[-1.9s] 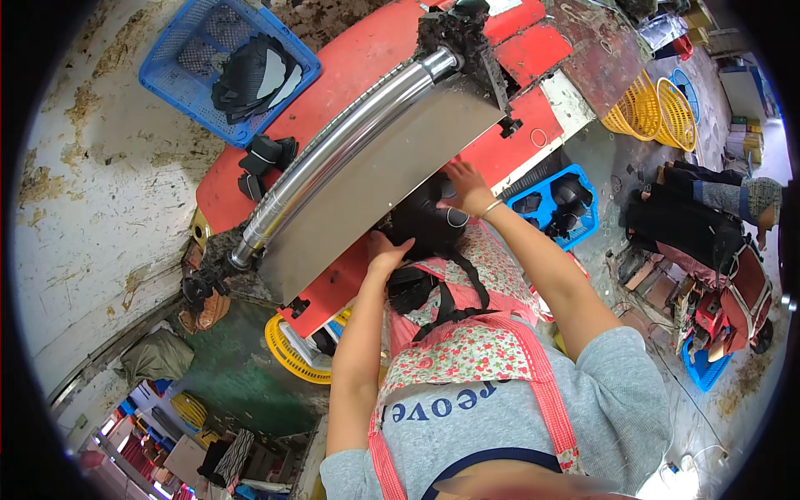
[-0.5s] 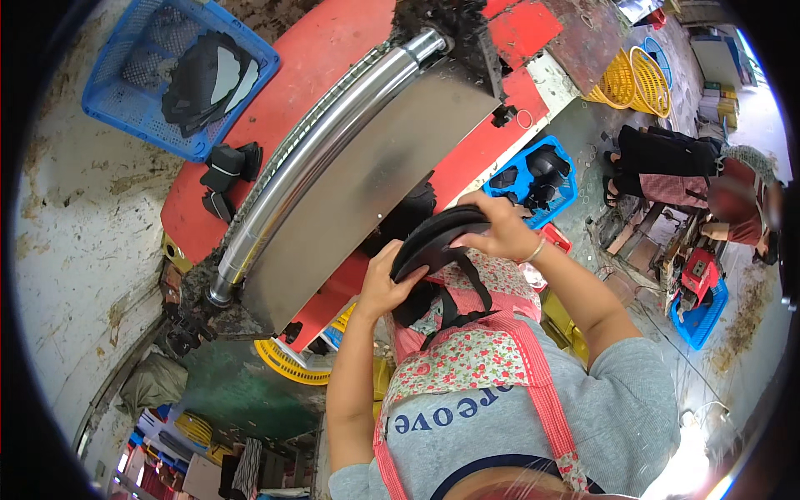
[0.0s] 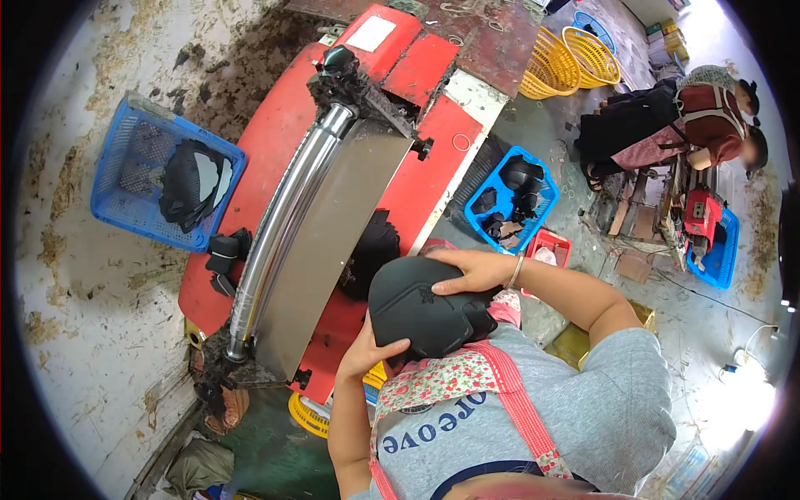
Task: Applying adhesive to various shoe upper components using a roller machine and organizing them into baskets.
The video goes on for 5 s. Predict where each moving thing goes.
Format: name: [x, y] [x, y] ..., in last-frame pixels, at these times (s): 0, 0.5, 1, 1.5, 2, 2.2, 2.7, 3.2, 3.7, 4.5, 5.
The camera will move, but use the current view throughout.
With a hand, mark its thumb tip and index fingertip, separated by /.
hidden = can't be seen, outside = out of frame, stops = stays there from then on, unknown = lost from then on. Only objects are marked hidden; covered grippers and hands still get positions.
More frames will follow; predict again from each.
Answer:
stack of black shoe uppers: [428, 306] [400, 299] [390, 270] [390, 261] [378, 247] [369, 248] [371, 247] [374, 253] [368, 257] [363, 256] [384, 254]
black shoe upper piece: hidden hidden hidden [329, 233] [192, 162] [154, 178] hidden hidden hidden hidden hidden
black shoe upper piece: hidden hidden hidden hidden hidden hidden hidden [313, 227] [150, 171] hidden hidden
left hand: [405, 341]/[391, 298] [384, 308]/[370, 287] [307, 230]/[271, 218] [278, 196]/[272, 206] [173, 176]/[165, 173] [185, 187]/[167, 184] [243, 193]/[234, 191] [261, 204]/[250, 209] [147, 203]/[137, 195] [221, 197]/[213, 193] [276, 195]/[273, 202]
right hand: [437, 296]/[424, 268] [428, 278]/[390, 238] [379, 226]/[376, 216] [356, 209]/[373, 203] [379, 216]/[367, 205] [366, 211]/[367, 205] [364, 215]/[368, 202] [352, 206]/[369, 200] [365, 224]/[366, 209] [352, 229]/[350, 212] [352, 207]/[368, 202]

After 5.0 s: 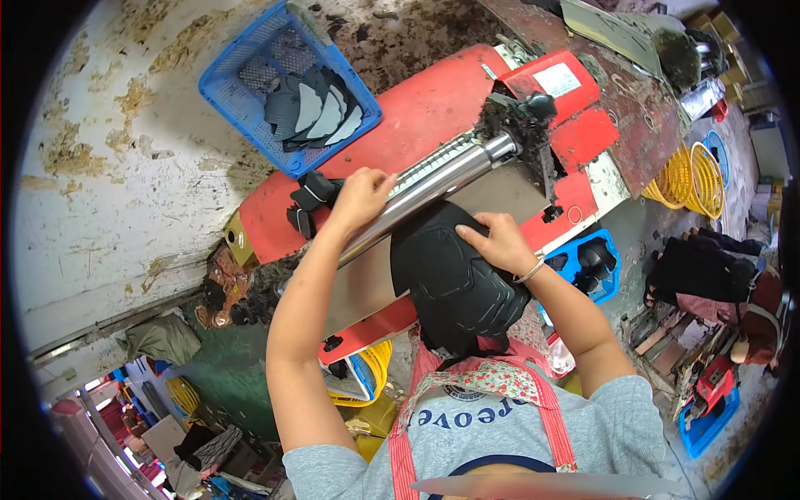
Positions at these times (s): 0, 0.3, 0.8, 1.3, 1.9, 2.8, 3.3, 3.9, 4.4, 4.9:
stack of black shoe uppers: [468, 287] [468, 286] [469, 283] [472, 284] [474, 284] [464, 276] [454, 276] [451, 272] hidden hidden
black shoe upper piece: [428, 237] [397, 178] hidden hidden hidden hidden hidden hidden hidden hidden
black shoe upper piece: hidden hidden [432, 237] [336, 113] hidden hidden hidden hidden hidden hidden
black shoe upper piece: hidden hidden hidden hidden [390, 168] [335, 154] [335, 149] [303, 104] hidden hidden
black shoe upper piece: hidden hidden hidden hidden hidden hidden hidden hidden [401, 168] [292, 77]
left hand: [395, 178]/[387, 181] [382, 164]/[373, 158] [374, 168]/[360, 162] [309, 117]/[298, 112] [361, 152]/[348, 144] [283, 99]/[268, 90] [327, 181]/[315, 161] [309, 127]/[296, 112] [383, 151]/[375, 146] [282, 98]/[269, 88]
right hand: [463, 232]/[477, 232] [472, 248]/[479, 237] [469, 227]/[481, 226] [483, 249]/[489, 241] [482, 255]/[487, 240] [475, 252]/[479, 234] [466, 256]/[469, 239] [466, 251]/[468, 234] [473, 281]/[482, 269] [450, 271]/[464, 237]

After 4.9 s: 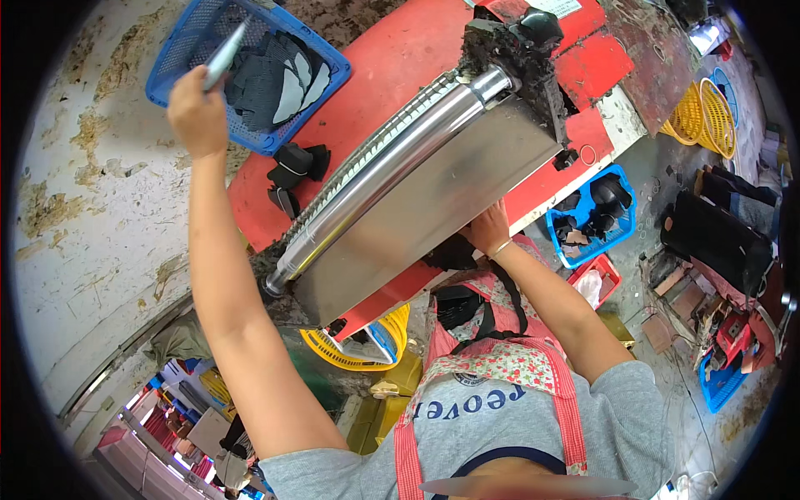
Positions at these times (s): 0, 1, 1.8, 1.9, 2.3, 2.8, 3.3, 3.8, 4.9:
stack of black shoe uppers: [452, 252] [442, 239] [493, 303] [485, 318] [472, 311] [452, 303] [467, 252] [465, 245] [460, 234]
black shoe upper piece: hidden hidden hidden hidden hidden hidden [430, 203] [352, 123] hidden
left hand: [221, 78]/[203, 72] [428, 249]/[420, 248] [477, 310]/[486, 267] [475, 318]/[486, 278] [428, 317]/[444, 294] [430, 295]/[419, 270] [347, 184]/[332, 175] [312, 106]/[300, 104] [255, 94]/[241, 88]
right hand: [452, 226]/[464, 187] [453, 244]/[471, 206] [508, 296]/[520, 236] [502, 307]/[507, 251] [486, 284]/[486, 249] [476, 269]/[471, 240] [470, 196]/[481, 189] [474, 200]/[483, 188] [478, 189]/[488, 184]

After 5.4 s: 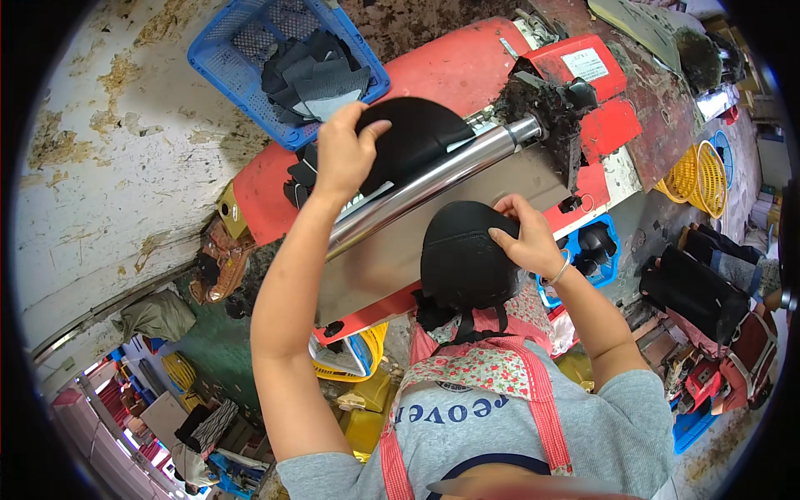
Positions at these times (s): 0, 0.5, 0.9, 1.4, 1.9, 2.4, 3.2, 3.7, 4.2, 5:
black shoe upper piece: hidden [443, 216] [407, 134] hidden hidden hidden hidden hidden hidden hidden
black shoe upper piece: hidden hidden hidden [435, 210] [289, 44] hidden hidden hidden hidden hidden
black shoe upper piece: hidden hidden hidden hidden [463, 256] [418, 153] hidden hidden hidden hidden
left hand: [382, 121]/[367, 113] [391, 157]/[375, 150] [373, 118]/[361, 109] [396, 155]/[382, 151] [287, 72]/[268, 64] [391, 139]/[377, 135] [425, 277]/[417, 273] [367, 384]/[364, 362] [379, 377]/[388, 362] [322, 323]/[327, 331]
right hand: [492, 229]/[502, 210] [482, 211]/[497, 209] [487, 236]/[493, 215] [479, 205]/[496, 200] [486, 233]/[492, 222] [500, 223]/[511, 202] [458, 237]/[457, 243] [326, 366]/[321, 353] [372, 381]/[377, 374] [321, 312]/[326, 295]

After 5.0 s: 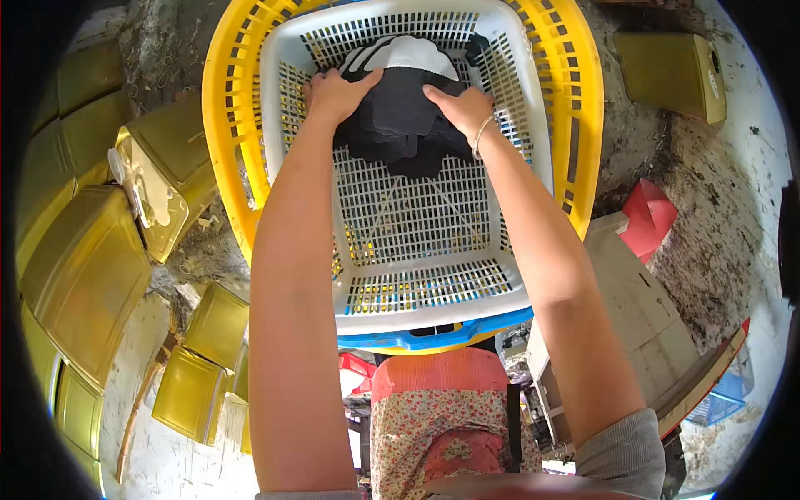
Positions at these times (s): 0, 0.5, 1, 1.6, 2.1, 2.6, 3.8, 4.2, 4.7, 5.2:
stack of black shoe uppers: [400, 106] [404, 142] [520, 478] [529, 493] [557, 482] [562, 430] [572, 470] [584, 486] [590, 475] [590, 469]
left hand: [383, 76]/[332, 68] [374, 137]/[353, 123] [496, 457]/[499, 412] [543, 490]/[539, 477] [599, 467]/[583, 457] [569, 432]/[574, 410] [562, 477]/[598, 455] [595, 487]/[599, 476] [605, 481]/[616, 465] [640, 438]/[648, 427]
right hand: [427, 92]/[463, 106] [416, 170]/[446, 131] outside outside/[562, 481] [565, 491]/[574, 470] [578, 438]/[581, 416] [565, 488]/[571, 482] [578, 492]/[589, 481] [595, 468]/[594, 464] [604, 462]/[598, 459]

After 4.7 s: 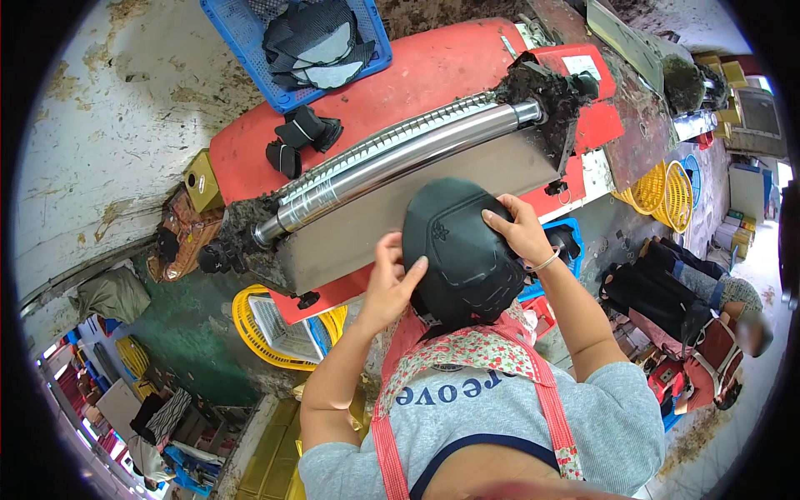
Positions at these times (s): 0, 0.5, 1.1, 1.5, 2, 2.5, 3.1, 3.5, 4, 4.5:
stack of black shoe uppers: [460, 250] [462, 240] [474, 234] [461, 231] [463, 234] [458, 239] [456, 240] [460, 232] [457, 241] [463, 246]
black shoe upper piece: hidden hidden [444, 181] [433, 43] [400, 43] [400, 43] [400, 43] [400, 43] hidden hidden
black shoe upper piece: hidden hidden hidden hidden hidden hidden [426, 180] [363, 37] hidden hidden
left hand: [420, 257]/[400, 231] [411, 121]/[389, 114] [382, 89]/[367, 79] [376, 50]/[369, 40] [407, 99]/[390, 92] [372, 103]/[356, 88] [388, 107]/[371, 92] [353, 44]/[342, 34] [393, 82]/[386, 73] [401, 120]/[385, 117]
right hand: [483, 215]/[485, 208] [485, 182]/[493, 185] [488, 184]/[493, 190] [487, 202]/[494, 196] [484, 198]/[492, 194] [477, 182]/[488, 187] [475, 183]/[486, 181] [480, 199]/[484, 194] [475, 214]/[480, 199] [482, 185]/[498, 168]

